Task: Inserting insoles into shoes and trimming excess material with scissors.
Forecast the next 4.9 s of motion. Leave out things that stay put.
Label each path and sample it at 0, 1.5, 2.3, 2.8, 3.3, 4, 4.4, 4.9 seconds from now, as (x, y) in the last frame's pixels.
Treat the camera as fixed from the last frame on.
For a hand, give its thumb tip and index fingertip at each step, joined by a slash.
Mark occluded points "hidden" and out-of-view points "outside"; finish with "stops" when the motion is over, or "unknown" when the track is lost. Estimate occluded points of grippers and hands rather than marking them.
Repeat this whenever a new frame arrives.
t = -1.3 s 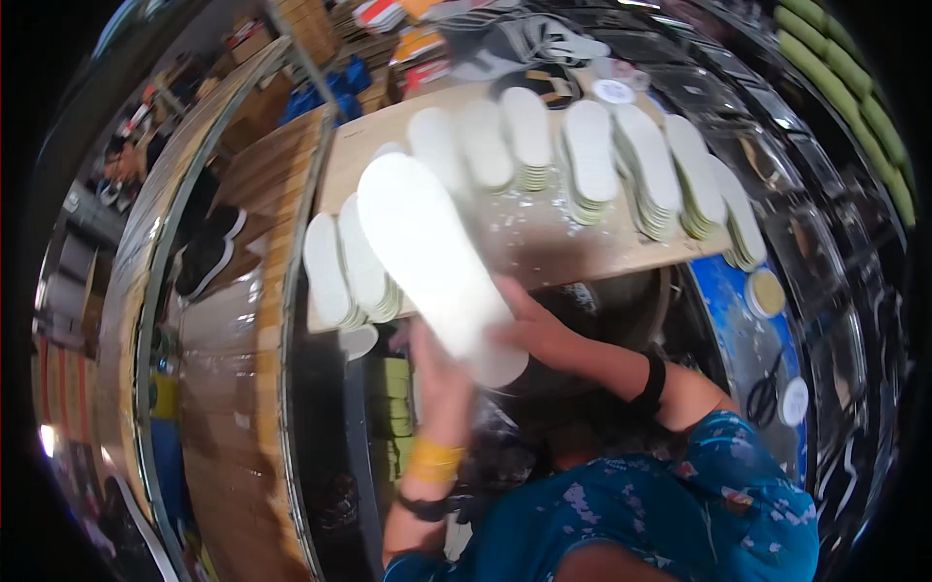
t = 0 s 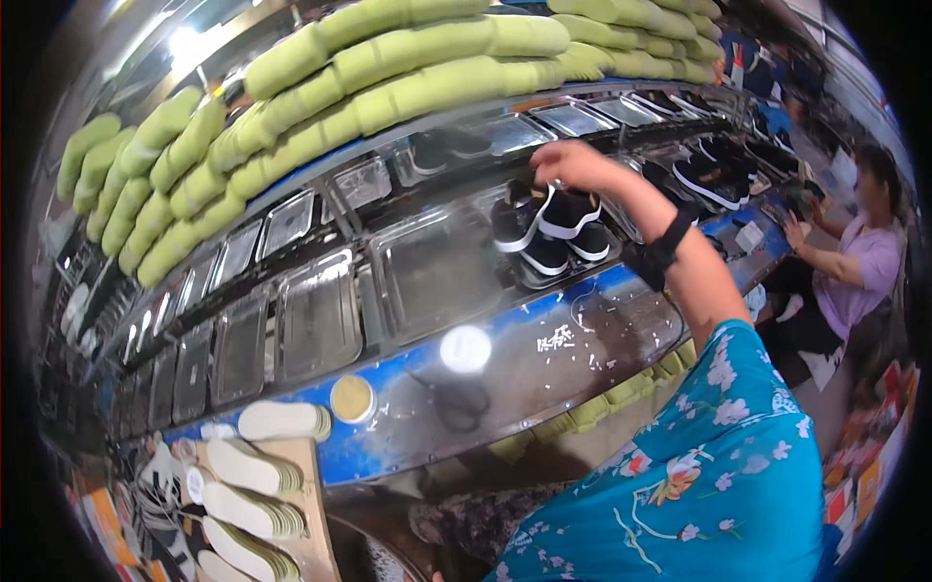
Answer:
stack of white and green insoles: hidden (586, 66) (470, 392) outside outside outside outside outside
stack of white and green insoles: hidden (614, 57) (435, 338) outside outside outside hidden hidden
black slip-on shoe with tan trim: (568, 211) (549, 225) hidden hidden hidden hidden hidden hidden
left hand: (434, 576)/(412, 574) outside (429, 573)/(348, 573) outside outside outside unknown
right hand: (541, 179)/(535, 165) (611, 80)/(611, 72) (566, 340)/(528, 295) outside outside outside outside outside

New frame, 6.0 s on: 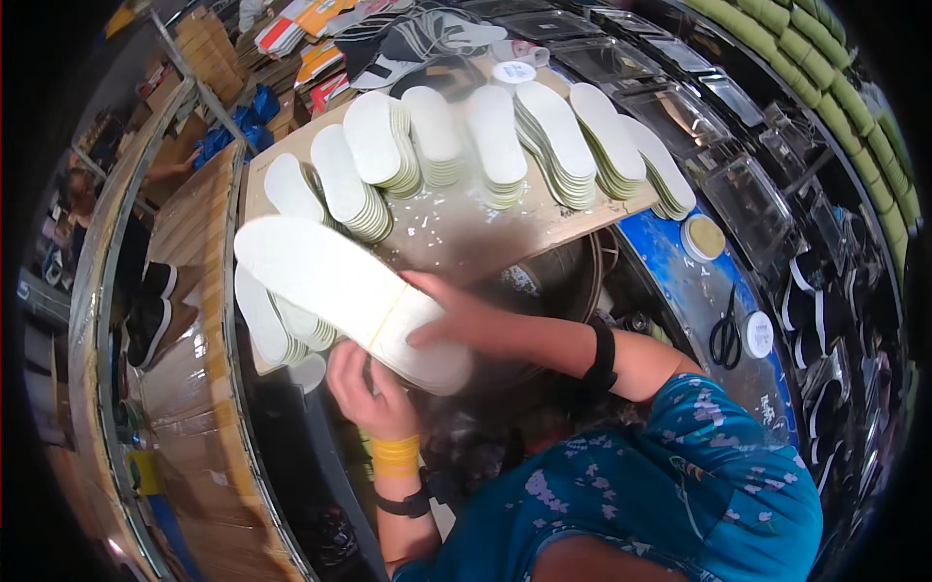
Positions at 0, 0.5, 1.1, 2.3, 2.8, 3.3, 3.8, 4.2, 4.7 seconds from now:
stack of white and green insoles: (352, 303) (445, 373) (439, 81) (429, 128) stops
black slip-on shoe with tan trim: hidden hidden hidden (782, 231) (703, 239) (422, 356) (400, 355) (504, 320) (461, 331)
black slip-on shoe with tan trim: hidden hidden hidden (779, 261) (732, 241) (469, 311) (466, 326) (529, 306) (479, 333)
left hand: (374, 362)/(359, 342) (359, 452)/(340, 359) (448, 349)/(443, 335) (412, 354)/(407, 346) (541, 366)/(544, 336) (413, 358)/(366, 344) (363, 360)/(353, 349) (521, 330)/(504, 301) (492, 327)/(462, 316)
right hand: (408, 339)/(405, 268) (516, 380)/(462, 354) (471, 88)/(445, 96) (772, 235)/(781, 226) (716, 348)/(726, 345) (521, 391)/(497, 364) (678, 346)/(683, 320) (555, 337)/(571, 282) (624, 326)/(635, 301)

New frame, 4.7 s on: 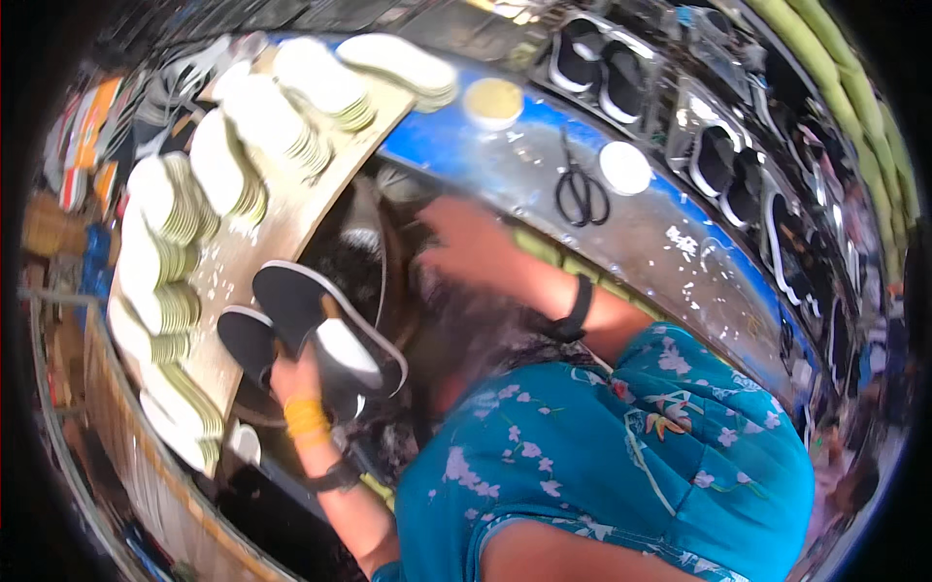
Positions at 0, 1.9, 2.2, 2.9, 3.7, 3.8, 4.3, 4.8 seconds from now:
black slip-on shoe with tan trim: (277, 361) (313, 431) (322, 428) (269, 382) (251, 384) stops
black slip-on shoe with tan trim: (331, 329) (308, 480) (317, 470) (262, 434) (274, 337) stops
black-handled scissors: (578, 188) (308, 363) (296, 360) (564, 182) hidden hidden hidden (531, 223)
left hand: (308, 334)/(288, 336) (306, 445)/(288, 432) (309, 420)/(286, 406) (271, 445)/(277, 418) (251, 239)/(227, 215) (253, 201)/(228, 173) (206, 185)/(206, 179) (226, 572)/(226, 557)
right hand: (435, 255)/(440, 219) (312, 385)/(274, 353) (313, 388)/(285, 356) (537, 188)/(542, 165) (301, 153)/(292, 132) (297, 146)/(290, 130) (295, 134)/(286, 132) (415, 133)/(391, 116)

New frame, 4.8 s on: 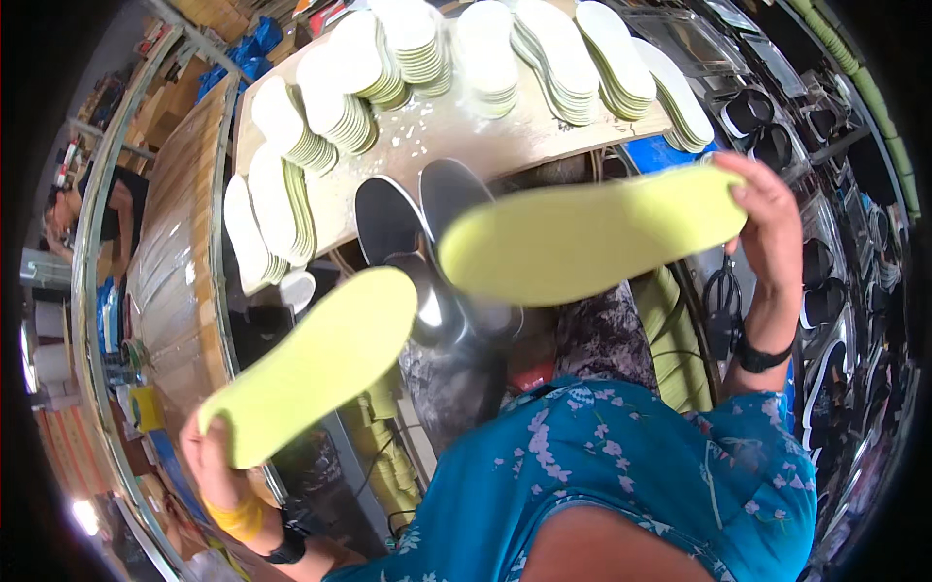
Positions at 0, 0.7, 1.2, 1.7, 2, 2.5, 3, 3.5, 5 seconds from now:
black slip-on shoe with tan trim: (400, 247) (397, 280) (397, 279) (392, 274) (386, 265) (389, 248) (406, 231) (410, 232) (153, 196)
black slip-on shoe with tan trim: (466, 218) (467, 268) (464, 265) (468, 257) (456, 241) (458, 237) (469, 241) (480, 247) (174, 135)
left hand: (217, 409)/(225, 391) (436, 408)/(431, 403) (424, 393)/(421, 359) (418, 427)/(417, 390) (391, 417)/(393, 381) (386, 327)/(387, 296) (414, 288)/(413, 284) (436, 285)/(424, 272) (276, 336)/(278, 303)
right hand: (732, 182)/(715, 153) (531, 403)/(497, 407) (517, 402)/(490, 398) (522, 344)/(495, 335) (452, 342)/(423, 328) (477, 363)/(435, 323) (513, 307)/(504, 298) (512, 304)/(494, 289) (527, 282)/(533, 281)

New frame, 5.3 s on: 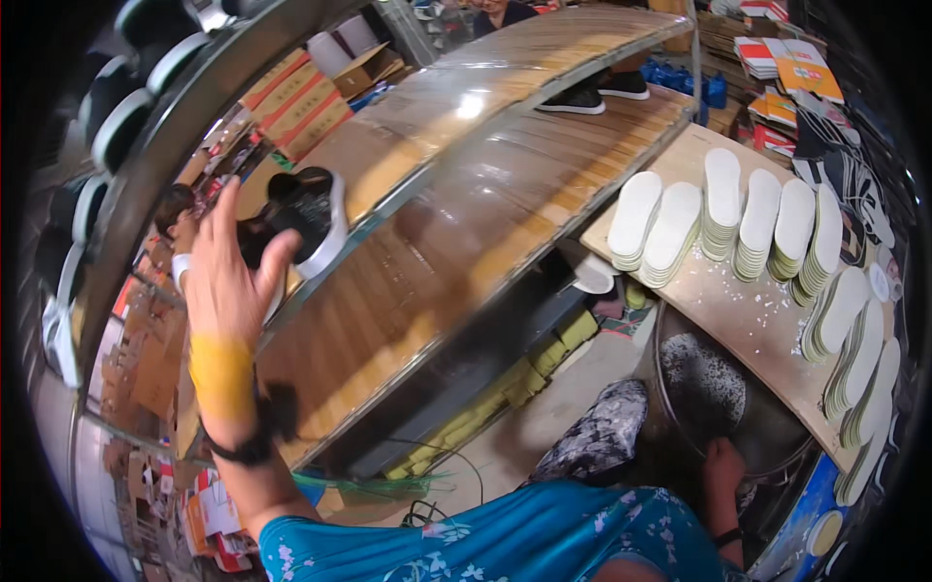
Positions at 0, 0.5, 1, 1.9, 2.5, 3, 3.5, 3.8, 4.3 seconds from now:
pair of black sneakers: (296, 230) (271, 229) (212, 274) hidden hidden hidden hidden hidden hidden
plain black slip-on shoe: hidden hidden hidden hidden hidden (704, 365) (696, 355) (694, 361) (690, 337)
plain black slip-on shoe: hidden hidden hidden hidden hidden (743, 399) (725, 403) (725, 403) (709, 390)
left hand: (296, 239)/(250, 192) (273, 218)/(261, 216) (194, 318)/(182, 293) (687, 436)/(693, 423) (696, 437)/(695, 429) (713, 360)/(695, 327) (719, 400)/(692, 388) (712, 396)/(695, 396) (688, 376)/(680, 374)

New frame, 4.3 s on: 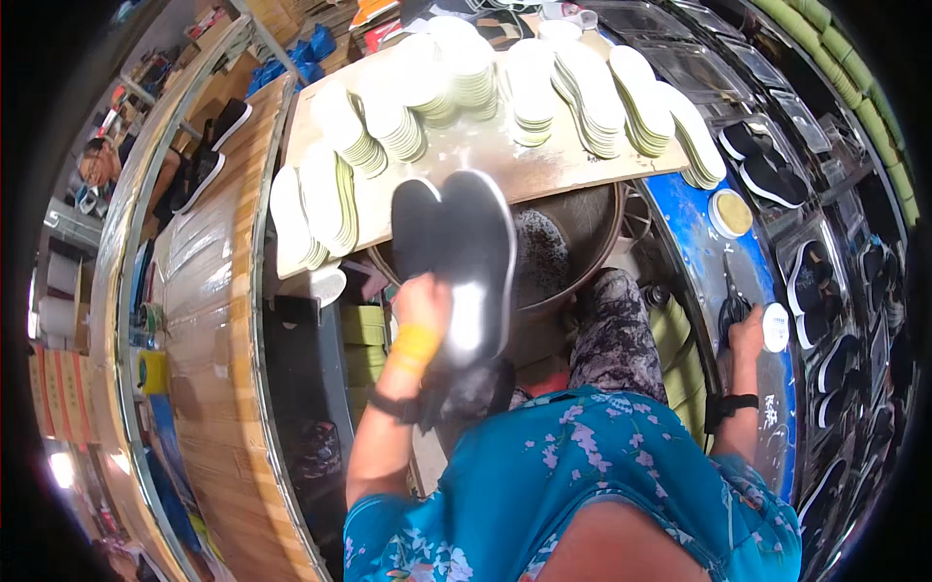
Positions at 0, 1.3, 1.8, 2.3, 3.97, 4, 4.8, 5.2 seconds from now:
black-handled scissors: (732, 306) (559, 313) (521, 310) (517, 313) (525, 229) (526, 228) (555, 230) (561, 205)
plain black slip-on shoe: (418, 247) (417, 279) (402, 280) (416, 281) (418, 250) stops
plain black slip-on shoe: (475, 265) (442, 338) (355, 320) (378, 316) (492, 257) (493, 256) (513, 249) (517, 248)
left hand: (445, 276)/(440, 281) (404, 336)/(403, 326) (383, 312)/(405, 311) (389, 329)/(414, 318) (457, 250)/(452, 236) (458, 250)/(453, 236) (475, 229)/(471, 228) (475, 227)/(469, 227)
right hand: (742, 325)/(755, 306) (559, 349)/(549, 305) (532, 346)/(521, 301) (529, 341)/(520, 305) (529, 247)/(529, 226) (530, 247)/(529, 226) (543, 248)/(553, 230) (575, 230)/(565, 211)

